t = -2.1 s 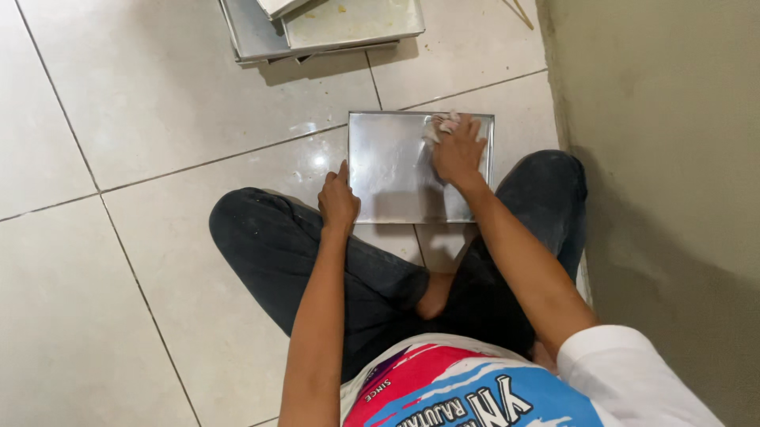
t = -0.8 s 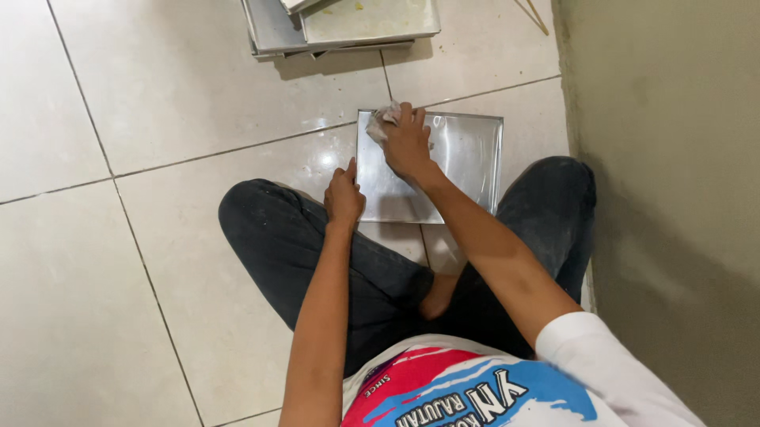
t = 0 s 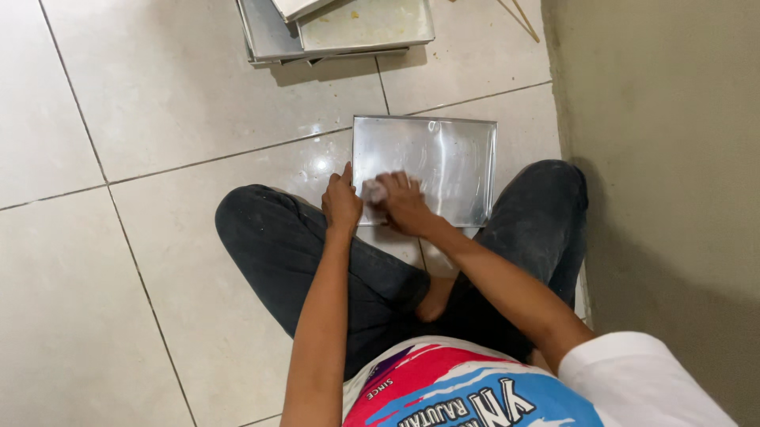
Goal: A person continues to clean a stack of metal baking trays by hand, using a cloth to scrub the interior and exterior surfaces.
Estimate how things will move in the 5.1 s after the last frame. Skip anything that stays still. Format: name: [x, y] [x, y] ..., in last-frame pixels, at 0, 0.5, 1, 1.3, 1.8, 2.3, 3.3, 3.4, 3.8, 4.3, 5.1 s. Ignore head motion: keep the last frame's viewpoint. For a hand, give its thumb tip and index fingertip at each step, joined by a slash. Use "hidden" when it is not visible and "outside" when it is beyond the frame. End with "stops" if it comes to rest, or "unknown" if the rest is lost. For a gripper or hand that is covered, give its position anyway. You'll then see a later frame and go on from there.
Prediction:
shiny rectangular metal baking tray: [423, 171] [423, 170] [422, 171] [422, 171] [418, 169] [418, 166] [415, 148] [413, 155] [420, 158] stops
crumpled whitish cleaning cloth: [382, 191] [376, 159] [372, 137] [432, 129] [367, 161] [383, 155] [366, 168] [371, 179] [411, 90] [400, 138] [401, 100]
left hand: [351, 190]/[347, 166] [351, 191]/[348, 168] [349, 194]/[347, 168] [351, 195]/[346, 169] [351, 196]/[343, 166] [352, 191]/[345, 164] [337, 166]/[330, 151] [345, 169]/[346, 142] [352, 181]/[355, 157] [358, 196]/[359, 166] [362, 208]/[360, 170]
right hand: [390, 214]/[380, 204] [376, 180]/[366, 176] [363, 157]/[360, 154] [428, 152]/[425, 135] [365, 181]/[363, 177] [372, 177]/[375, 167] [366, 192]/[360, 190] [366, 202]/[361, 201] [402, 110]/[403, 98] [397, 158]/[398, 153] [397, 120]/[393, 105]

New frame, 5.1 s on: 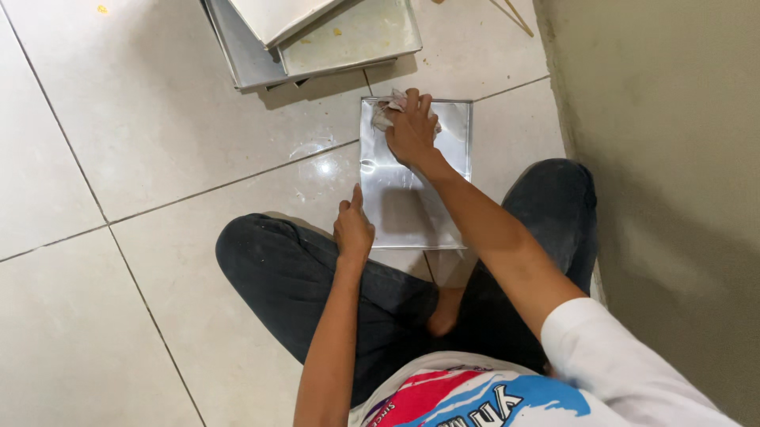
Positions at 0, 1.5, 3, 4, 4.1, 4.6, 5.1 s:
crumpled whitish cleaning cloth: [393, 111] [396, 218] [426, 127] [368, 130] [366, 130] [388, 211] [387, 205]
left hand: [363, 225]/[357, 187] [359, 219]/[349, 183] [367, 213]/[349, 173] [364, 204]/[347, 165] stops
right hand: [391, 132]/[386, 117] [402, 245]/[393, 238] [417, 128]/[428, 127] [373, 151]/[358, 144] [370, 151]/[356, 144] [395, 228]/[395, 230] [393, 224]/[390, 219]

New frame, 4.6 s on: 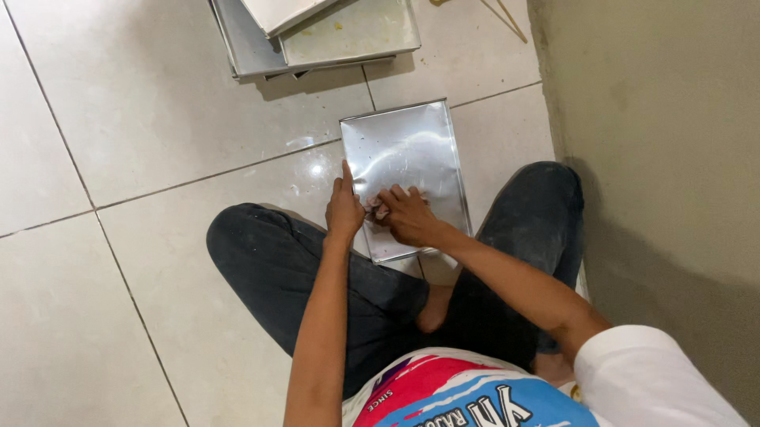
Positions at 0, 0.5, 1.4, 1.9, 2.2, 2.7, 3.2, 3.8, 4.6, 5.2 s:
crumpled whitish cleaning cloth: [382, 205] [382, 199] [380, 166] [397, 159] [392, 159] [392, 185] [382, 171] [385, 176] [386, 152] [365, 143]
left hand: [354, 197]/[343, 161] [355, 196]/[344, 162] [359, 196]/[351, 163] [379, 175]/[364, 154] [399, 175]/[376, 154] [376, 168]/[388, 168] [373, 167]/[383, 173] [365, 158]/[385, 161] [363, 204]/[351, 183] [358, 202]/[351, 181]
right hand: [389, 223]/[389, 224] [387, 219]/[384, 214] [385, 183]/[386, 177] [396, 160]/[392, 132] [391, 165]/[397, 141] [384, 185]/[386, 177] [380, 175]/[387, 159] [396, 163]/[398, 164] [381, 171]/[381, 146] [354, 162]/[350, 146]

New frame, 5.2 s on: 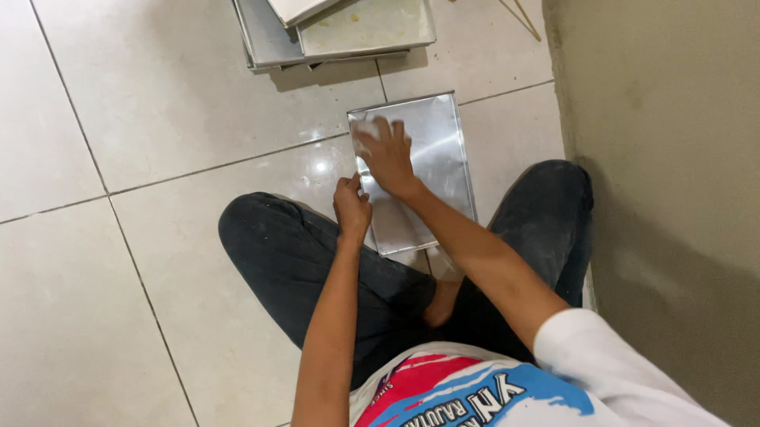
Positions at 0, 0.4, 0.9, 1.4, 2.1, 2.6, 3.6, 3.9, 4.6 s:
shiny rectangular metal baking tray: [414, 172] [415, 172] [420, 175] [423, 166] [422, 155] [424, 155] [423, 151] [424, 157] [426, 138]
crumpled whitish cleaning cloth: [373, 135] [388, 176] [399, 180] [398, 110] [447, 120] [392, 173] [397, 183] [449, 178] [431, 192]
left hand: [364, 194]/[357, 173] [361, 174]/[361, 177] [376, 213]/[361, 170] [331, 146]/[333, 119] [365, 209]/[357, 189] [368, 210]/[361, 194] [362, 192]/[360, 192] [361, 194]/[358, 190] [379, 185]/[373, 186]
right hand: [362, 154]/[358, 137] [384, 185]/[380, 175] [393, 193]/[393, 182] [388, 123]/[385, 110] [431, 125]/[436, 110] [381, 180]/[384, 167] [396, 204]/[385, 187] [425, 207]/[429, 205] [402, 194]/[402, 190]

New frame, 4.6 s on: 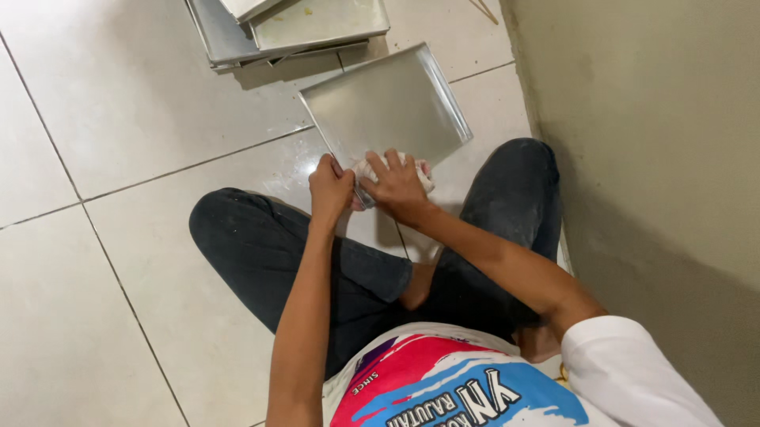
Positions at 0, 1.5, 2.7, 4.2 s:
shiny rectangular metal baking tray: [386, 125] [375, 140] [367, 138] [362, 130]
crumpled whitish cleaning cloth: [393, 177] [394, 189] [360, 157] [345, 113]
left hand: [345, 174]/[339, 176] [320, 147]/[298, 133] [359, 146]/[352, 141] [312, 182]/[292, 147]
right hand: [366, 180]/[365, 177] [370, 197]/[366, 201] [369, 200]/[357, 181] [351, 131]/[337, 98]

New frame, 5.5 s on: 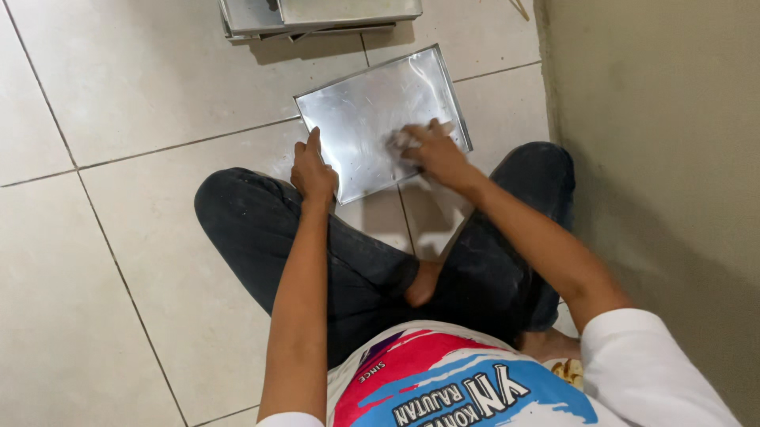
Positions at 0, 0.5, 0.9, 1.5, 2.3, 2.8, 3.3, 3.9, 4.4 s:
shiny rectangular metal baking tray: [384, 123] [385, 121] [387, 126] [382, 132] [393, 164] [404, 152] [412, 159] stops
crumpled whitish cleaning cloth: [411, 144] [436, 128] [439, 125] [436, 125] [432, 122] [377, 104] [424, 121] [435, 109] [414, 115]
left hand: [324, 170]/[314, 129] [361, 193]/[363, 189] [371, 196]/[377, 191] [371, 189]/[375, 185] [330, 164]/[328, 167] [359, 188]/[342, 137] [366, 190]/[353, 139] stops
right hand: [417, 160]/[401, 158] [448, 143]/[428, 140] [449, 140]/[431, 138] [443, 138]/[428, 137] [438, 149]/[423, 129] [371, 127]/[369, 108] [411, 138]/[424, 114] [426, 109]/[444, 105] [409, 123]/[424, 94]

